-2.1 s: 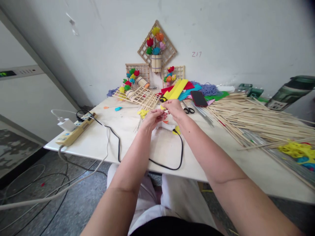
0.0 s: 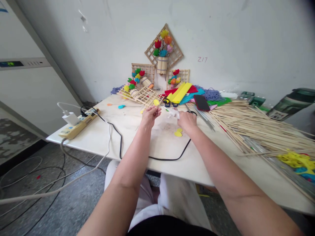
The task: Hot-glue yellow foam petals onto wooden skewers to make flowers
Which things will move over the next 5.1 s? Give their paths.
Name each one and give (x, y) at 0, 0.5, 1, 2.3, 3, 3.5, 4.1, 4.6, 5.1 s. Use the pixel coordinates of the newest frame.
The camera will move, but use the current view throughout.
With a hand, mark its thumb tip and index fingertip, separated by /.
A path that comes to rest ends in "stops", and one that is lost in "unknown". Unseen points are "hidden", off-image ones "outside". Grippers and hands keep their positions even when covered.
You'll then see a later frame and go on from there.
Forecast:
yellow foam flower on a wooden skewer: (157, 103) (162, 107) (163, 108) (163, 109) (162, 107) (163, 108) (161, 107) stops
white hot glue gun: (174, 113) (184, 107) (182, 108) (180, 108) stops
left hand: (159, 106)/(157, 108) (163, 111)/(163, 111) (164, 112)/(164, 112) (164, 112)/(164, 112) (163, 111)/(163, 111) (164, 112)/(164, 111) (162, 111)/(162, 111) stops
right hand: (177, 119)/(179, 116) (179, 110)/(178, 114) (178, 110)/(176, 117) (175, 112)/(178, 120) (173, 113)/(178, 121) stops

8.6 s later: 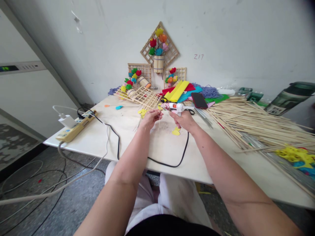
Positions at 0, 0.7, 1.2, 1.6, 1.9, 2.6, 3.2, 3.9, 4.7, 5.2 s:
yellow foam flower on a wooden skewer: (160, 108) (158, 106) (158, 105) (158, 105) (158, 105) (158, 105) (158, 106) (155, 103) (152, 101) (155, 102)
white hot glue gun: (175, 107) (173, 108) (173, 108) (173, 108) (173, 108) (174, 107) (174, 107) (178, 108) (166, 126) (166, 127)
left hand: (162, 111)/(161, 111) (160, 110)/(159, 111) (160, 110)/(159, 110) (161, 110)/(159, 110) (160, 109)/(159, 110) (160, 109)/(159, 110) (161, 110)/(159, 110) (157, 107)/(155, 108) (155, 105)/(152, 105) (157, 107)/(156, 107)
right hand: (168, 113)/(174, 120) (168, 114)/(173, 120) (167, 114)/(172, 119) (167, 114)/(173, 120) (168, 113)/(174, 120) (168, 113)/(174, 120) (168, 113)/(174, 120) (171, 113)/(176, 115) (168, 122)/(170, 122) (199, 116)/(200, 114)

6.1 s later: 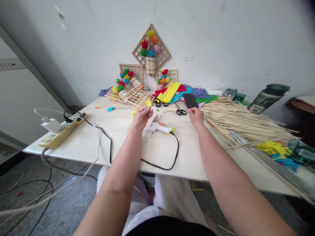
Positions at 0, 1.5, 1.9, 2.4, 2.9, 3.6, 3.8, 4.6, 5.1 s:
yellow foam flower on a wooden skewer: (149, 104) (158, 106) (157, 105) (155, 106) (157, 107) (157, 107) (157, 107) (153, 105) (153, 105)
short thin wooden stick: hidden (169, 105) (163, 111) (157, 114) (158, 116) (158, 116) (158, 116) (158, 112) (162, 108)
left hand: (151, 108)/(150, 108) (160, 111)/(159, 111) (159, 110)/(158, 110) (156, 111)/(156, 110) (158, 111)/(158, 110) (159, 112)/(160, 111) (159, 112)/(160, 111) (155, 109)/(155, 108) (154, 109)/(154, 109)
right hand: (189, 111)/(188, 112) (171, 103)/(172, 101) (166, 105)/(166, 108) (162, 112)/(164, 117) (161, 115)/(162, 120) (160, 115)/(161, 122) (160, 116)/(161, 122) (160, 113)/(161, 120) (164, 109)/(162, 108)

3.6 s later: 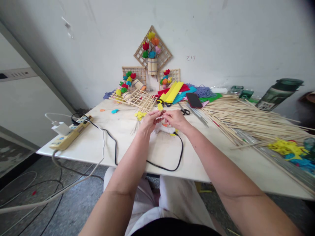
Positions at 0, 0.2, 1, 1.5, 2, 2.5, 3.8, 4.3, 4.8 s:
yellow foam flower on a wooden skewer: (160, 108) (160, 108) (156, 106) (156, 106) (147, 104) (146, 103) (159, 108) (162, 109) (164, 110)
short thin wooden stick: (161, 117) (161, 117) (161, 113) (165, 108) hidden hidden hidden hidden hidden
yellow foam petal: hidden hidden hidden hidden hidden hidden (171, 110) (166, 108) (164, 109)
left hand: (162, 113)/(163, 111) (162, 112)/(162, 112) (158, 109)/(158, 109) (157, 109)/(156, 110) (149, 107)/(149, 107) (148, 106)/(148, 107) (159, 112)/(159, 113) (162, 113)/(162, 114) (163, 115)/(164, 115)
right hand: (163, 116)/(164, 122) (163, 116)/(164, 122) (163, 114)/(164, 121) (166, 109)/(165, 108) (163, 133)/(168, 127) (180, 117)/(178, 117) (172, 112)/(174, 112) (166, 111)/(169, 111) (164, 111)/(167, 111)

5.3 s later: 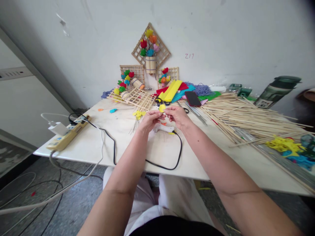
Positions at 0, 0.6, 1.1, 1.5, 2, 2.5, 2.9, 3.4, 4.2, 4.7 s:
right hand: (163, 111)/(166, 112) (162, 110)/(167, 111) (163, 108)/(163, 111) (162, 108)/(165, 111) (162, 107)/(166, 111) (157, 103)/(160, 107) (157, 105)/(160, 109) (158, 107)/(162, 110) (157, 108)/(161, 111) (157, 109)/(161, 112)

